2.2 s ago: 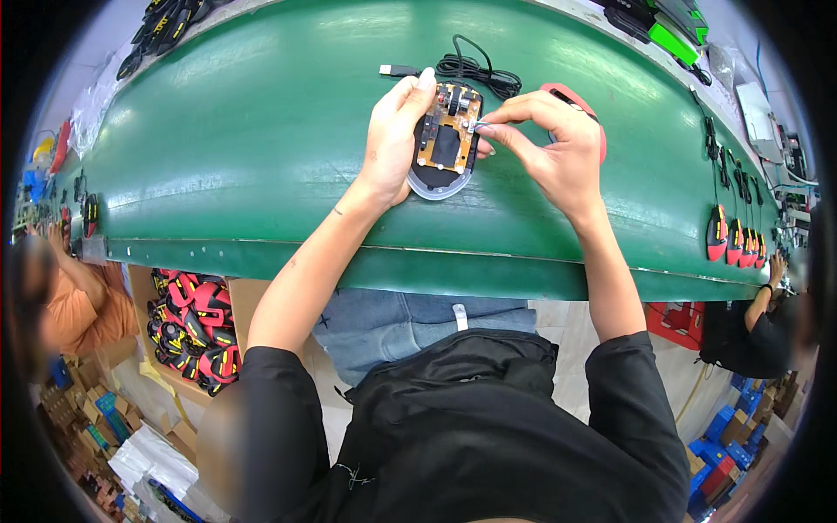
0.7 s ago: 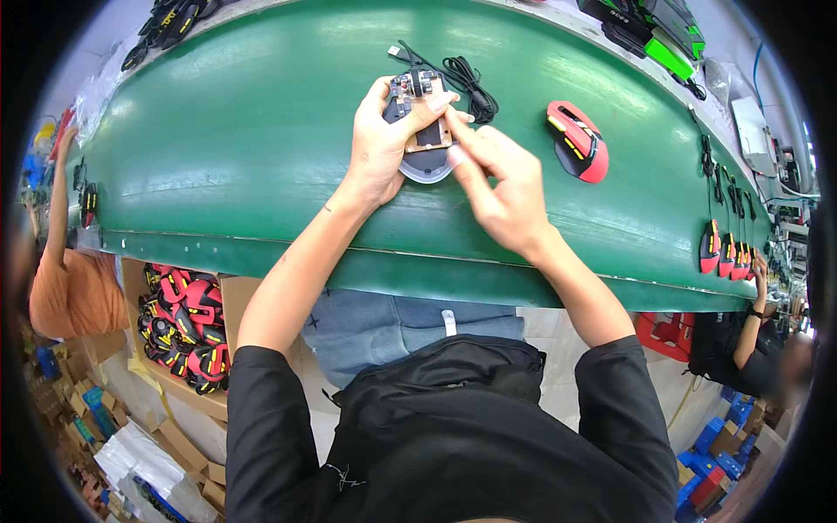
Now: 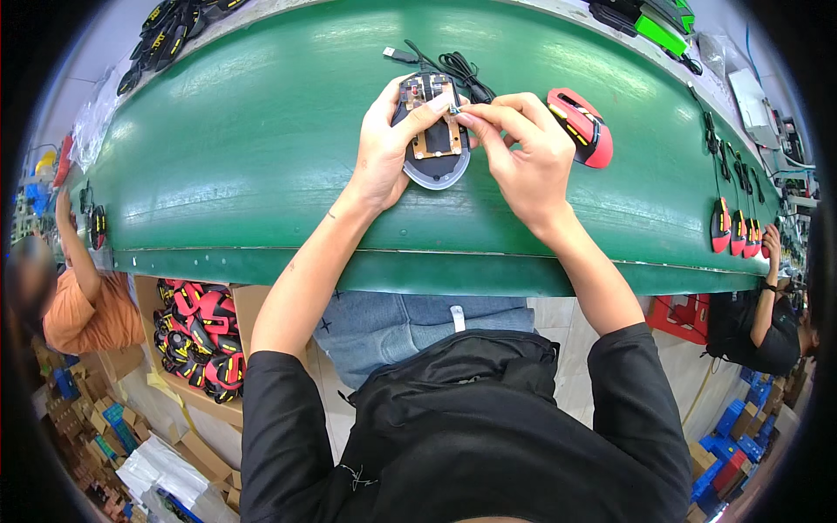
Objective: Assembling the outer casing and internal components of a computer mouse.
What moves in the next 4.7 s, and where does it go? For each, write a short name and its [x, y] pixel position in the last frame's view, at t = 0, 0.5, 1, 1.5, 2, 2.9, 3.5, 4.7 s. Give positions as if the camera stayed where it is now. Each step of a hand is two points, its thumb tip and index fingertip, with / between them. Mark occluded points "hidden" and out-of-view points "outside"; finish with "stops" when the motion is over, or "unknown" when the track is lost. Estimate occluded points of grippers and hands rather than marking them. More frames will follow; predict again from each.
wired mouse base with circuit board: [433, 129] [434, 129] [411, 120] [413, 124] [427, 127] [414, 126] [396, 119] [431, 137]
red and black mouse top shell: [581, 127] [581, 127] [581, 127] [587, 127] [595, 136] [595, 136] [595, 136] [606, 138]
left hand: [441, 99]/[442, 85] [450, 103]/[443, 80] [436, 101]/[423, 76] [425, 95]/[421, 69] [422, 93]/[437, 72] [425, 82]/[429, 65] [435, 97]/[411, 64] [462, 124]/[459, 95]
right hand: [467, 120]/[472, 103] [466, 116]/[463, 118] [433, 154]/[436, 117] [579, 123]/[590, 98] [450, 128]/[466, 104] [455, 105]/[495, 102] [437, 149]/[427, 131] [595, 134]/[619, 112]

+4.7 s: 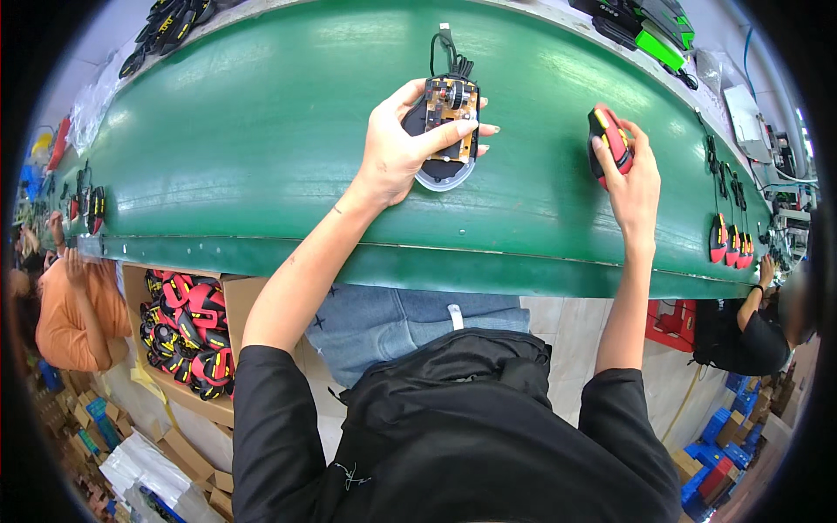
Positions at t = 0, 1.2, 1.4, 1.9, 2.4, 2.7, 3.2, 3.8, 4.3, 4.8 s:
wired mouse base with circuit board: [446, 132] [445, 121] [459, 124] [475, 123] [637, 126] [681, 200] [693, 211] stops
red and black mouse top shell: [609, 145] [448, 117] [454, 129] [471, 123] [640, 124] [683, 198] [693, 211] stops
wired mouse base with circuit board: hidden hidden hidden hidden hidden hidden [77, 235] [77, 235] [80, 221] [107, 173]
red and black mouse top shell: [97, 209] [97, 209] [97, 209] [97, 209] [97, 209] [97, 209] [97, 209] [97, 209] [97, 209] [119, 211]
left hand: [474, 122]/[470, 93] [434, 91]/[438, 69] [431, 113]/[435, 84] [445, 135]/[455, 81] [470, 112]/[475, 98] [448, 103]/[455, 102] [342, 138]/[338, 125] [107, 219]/[95, 230] [95, 202]/[90, 199] [111, 165]/[114, 160]
right hand: [599, 141]/[622, 121] [448, 160]/[479, 106] [458, 169]/[489, 116] [494, 168]/[507, 122] [665, 149]/[643, 142] [696, 202]/[688, 210] [615, 163]/[620, 144] [553, 169]/[547, 153] [572, 185]/[564, 167] [570, 185]/[564, 169]

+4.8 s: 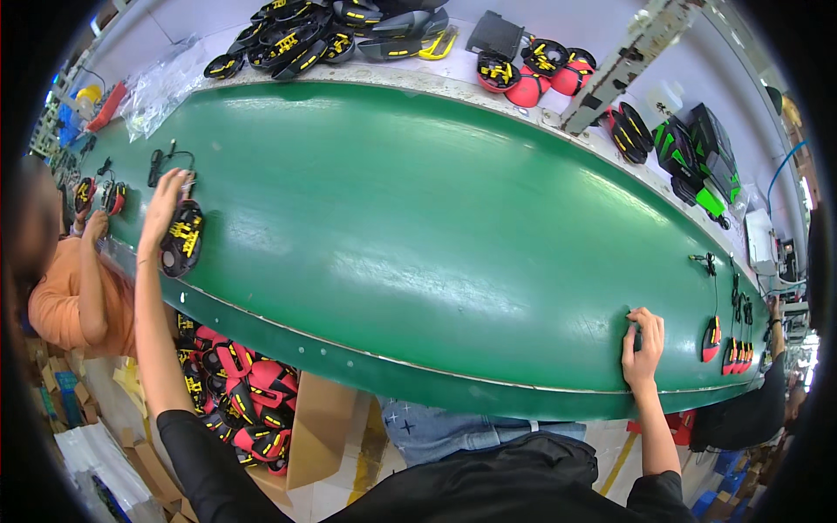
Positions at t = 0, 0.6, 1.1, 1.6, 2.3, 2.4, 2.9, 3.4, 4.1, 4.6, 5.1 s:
wired mouse base with circuit board: [182, 190] [307, 174] [470, 257] [500, 293] [542, 344] [543, 343] [565, 367] [564, 380] [556, 378] [543, 374] [554, 376]
red and black mouse top shell: [183, 238] [224, 250] [224, 250] [301, 210] [608, 293] [603, 291] [627, 299] [636, 309] stops
left hand: [179, 175]/[181, 169] [313, 161]/[287, 163] [497, 261]/[462, 235] [503, 259]/[483, 242] [524, 338]/[511, 314] [528, 332]/[503, 306] [546, 337]/[529, 307] [512, 318]/[539, 304] [513, 325]/[527, 309] [531, 329]/[517, 306] [542, 337]/[518, 297]
right hand: [634, 329]/[634, 317] [628, 320]/[627, 309] [354, 314]/[342, 287] [269, 231]/[285, 206] [614, 283]/[609, 274] [609, 283]/[605, 274] [621, 282]/[637, 253] [566, 351]/[570, 343] [550, 343]/[575, 338] [543, 361]/[550, 358] [607, 307]/[627, 258]

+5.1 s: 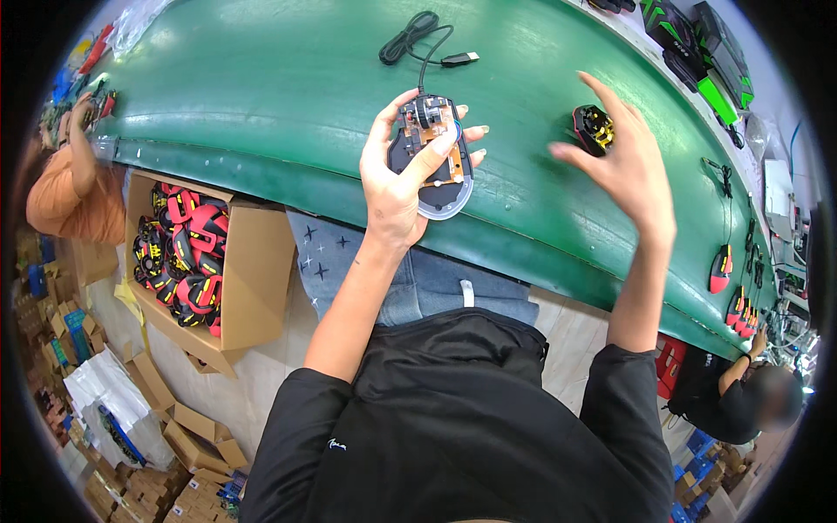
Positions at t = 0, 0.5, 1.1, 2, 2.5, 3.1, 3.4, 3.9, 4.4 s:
wired mouse base with circuit board: [433, 156] [432, 159] [431, 157] [425, 141] [473, 174] [566, 167] [679, 240] [696, 251] [714, 264]
red and black mouse top shell: [599, 135] [632, 193] [541, 156] [442, 139] [468, 180] [566, 165] [686, 240] [702, 254] [714, 263]
left hand: [446, 133]/[423, 93] [452, 136]/[429, 94] [451, 136]/[428, 95] [427, 129]/[437, 90] [450, 176]/[447, 123] [486, 164]/[477, 122] [468, 162]/[475, 142] [436, 148]/[450, 138] [426, 146]/[441, 135]
right hand: [567, 143]/[590, 84] [623, 210]/[626, 101] [573, 164]/[543, 139] [426, 170]/[452, 92] [483, 224]/[506, 156] [555, 200]/[587, 165] [692, 242]/[685, 239] [704, 252]/[704, 260] [693, 130]/[716, 115]

